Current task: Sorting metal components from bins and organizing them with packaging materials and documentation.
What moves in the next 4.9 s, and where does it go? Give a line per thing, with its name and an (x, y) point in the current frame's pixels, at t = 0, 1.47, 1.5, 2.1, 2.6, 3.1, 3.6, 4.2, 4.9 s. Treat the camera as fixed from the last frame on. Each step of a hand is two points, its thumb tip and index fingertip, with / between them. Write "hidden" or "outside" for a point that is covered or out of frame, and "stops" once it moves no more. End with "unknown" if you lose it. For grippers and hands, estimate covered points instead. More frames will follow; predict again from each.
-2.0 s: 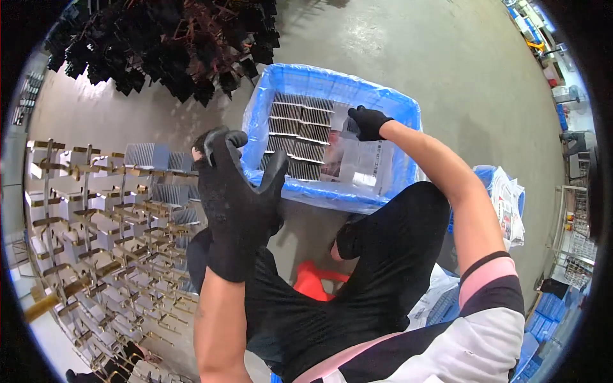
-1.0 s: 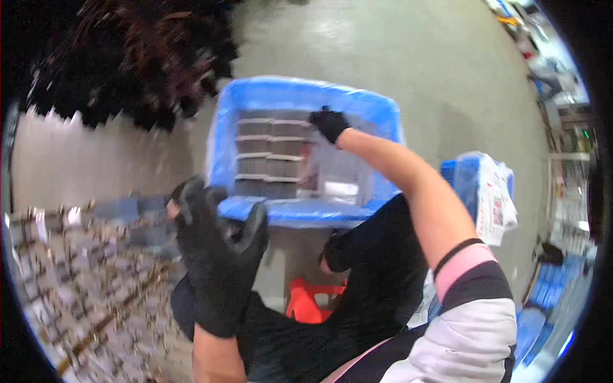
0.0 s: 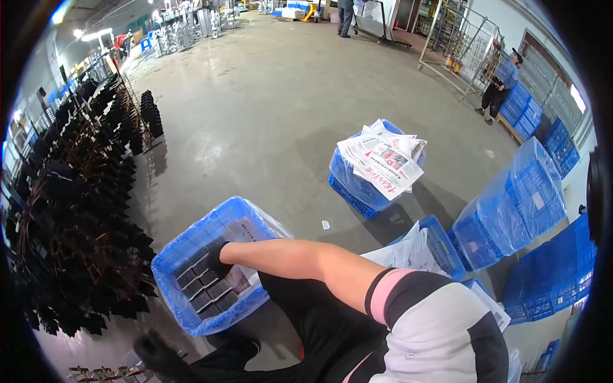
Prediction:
silver finned heat sink: hidden outside outside outside outside (165, 350) (220, 248) (214, 262) hidden
left hand: (152, 335)/(149, 335) outside outside outside outside (188, 358)/(162, 371) (189, 322)/(167, 321) (190, 322)/(171, 321) (215, 333)/(200, 323)
right hand: (213, 277)/(206, 273) (224, 273)/(220, 270) (225, 270)/(221, 268) (227, 264)/(223, 261) (217, 272)/(210, 269) (183, 349)/(160, 331) (226, 254)/(214, 249) (222, 264)/(213, 259) (211, 280)/(206, 269)

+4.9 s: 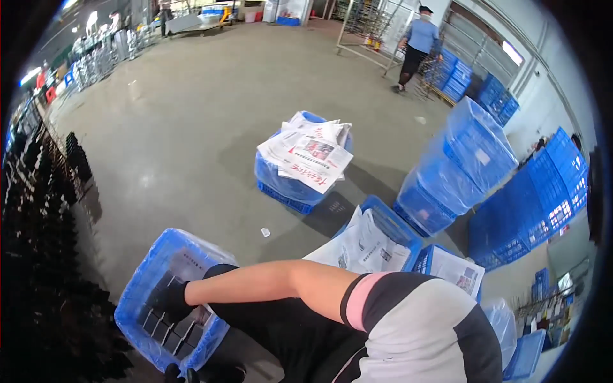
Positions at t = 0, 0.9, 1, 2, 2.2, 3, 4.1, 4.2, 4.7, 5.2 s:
left hand: (192, 377)/(174, 372) outside outside outside outside outside outside outside outside outside
right hand: (169, 324)/(161, 314) (172, 324)/(167, 314) (174, 321)/(170, 311) (178, 319)/(174, 313) stops

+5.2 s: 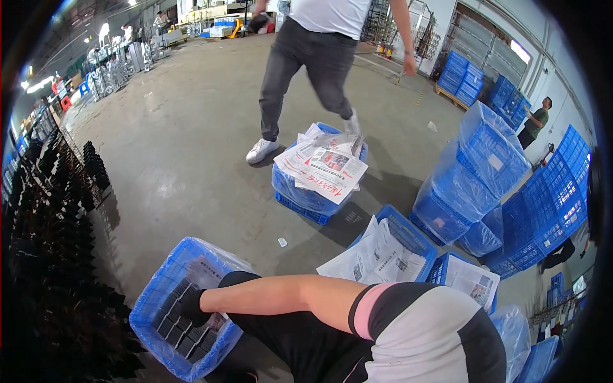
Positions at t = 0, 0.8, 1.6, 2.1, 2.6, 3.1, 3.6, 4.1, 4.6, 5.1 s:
right hand: (197, 322)/(194, 316) (199, 323)/(194, 316) (202, 325)/(195, 318) (202, 323)/(195, 316) (205, 325)/(195, 320) (200, 319)/(193, 315) (201, 318)/(194, 314) (200, 318)/(194, 314) (198, 318)/(191, 316) (187, 323)/(177, 318)

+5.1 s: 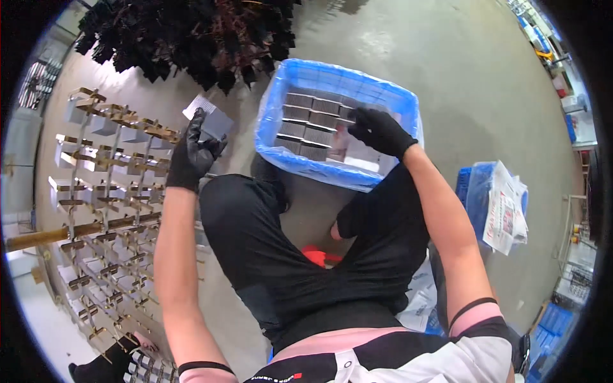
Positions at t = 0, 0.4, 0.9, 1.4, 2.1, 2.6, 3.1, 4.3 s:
silver finned heat sink: (209, 118) (323, 78) (367, 128) (347, 126) stops
silver finned heat sink: hidden hidden hidden hidden hidden (191, 233) (194, 238) (217, 238)
left hand: (218, 132)/(205, 110) (334, 115)/(305, 100) (306, 120)/(284, 108) (309, 119)/(287, 110) (279, 111)/(261, 107) (204, 240)/(207, 246) (201, 240)/(205, 247) (228, 244)/(223, 248)
right hand: (353, 129)/(349, 115) (331, 96)/(336, 73) (367, 137)/(359, 121) (351, 136)/(347, 126) (353, 119)/(349, 111) (314, 165)/(297, 150) (317, 164)/(307, 155) (322, 157)/(312, 143)

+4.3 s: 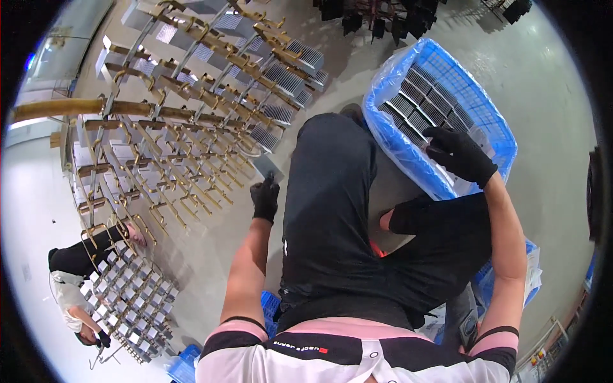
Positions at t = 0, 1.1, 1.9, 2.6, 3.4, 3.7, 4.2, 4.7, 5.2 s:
silver finned heat sink: (267, 168) (480, 125) (434, 143) hidden hidden hidden hidden hidden hidden
silver finned heat sink: (284, 79) (284, 79) (284, 79) (286, 77) (289, 75) (288, 76) (291, 92) (488, 89) (443, 151)
left hand: (275, 179)/(269, 181) (446, 130)/(436, 96) (432, 117)/(421, 95) (309, 81)/(301, 88) (305, 84)/(293, 85) (303, 90)/(289, 84) (286, 108)/(283, 83) (476, 121)/(463, 85) (453, 102)/(446, 69)
right hand: (432, 152)/(427, 133) (482, 135)/(488, 120) (431, 149)/(436, 136) (464, 143)/(463, 123) (453, 152)/(454, 136) (452, 153)/(453, 137) (442, 147)/(446, 131) (494, 110)/(481, 88) (443, 168)/(440, 151)

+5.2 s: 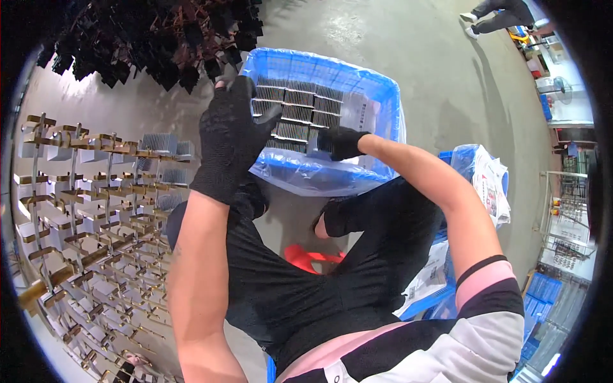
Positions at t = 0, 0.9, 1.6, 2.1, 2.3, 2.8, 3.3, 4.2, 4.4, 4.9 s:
silver finned heat sink: (321, 142) (316, 149) (316, 151) stops
clear plastic crate liner: (311, 179) (303, 179) (303, 187) (304, 182) (298, 183) stops
left hand: (277, 109)/(249, 86) (307, 182)/(307, 174) (313, 214)/(313, 213) (314, 213)/(314, 212) (310, 213)/(310, 212) (311, 214)/(310, 214) (313, 216)/(313, 216) (309, 213)/(310, 213) stops
right hand: (332, 155)/(320, 143) (329, 155)/(323, 143) (318, 156)/(314, 143) (290, 150)/(283, 126) (294, 137)/(294, 111) (290, 150)/(281, 115) (279, 155)/(268, 154) (278, 161)/(264, 149) stops

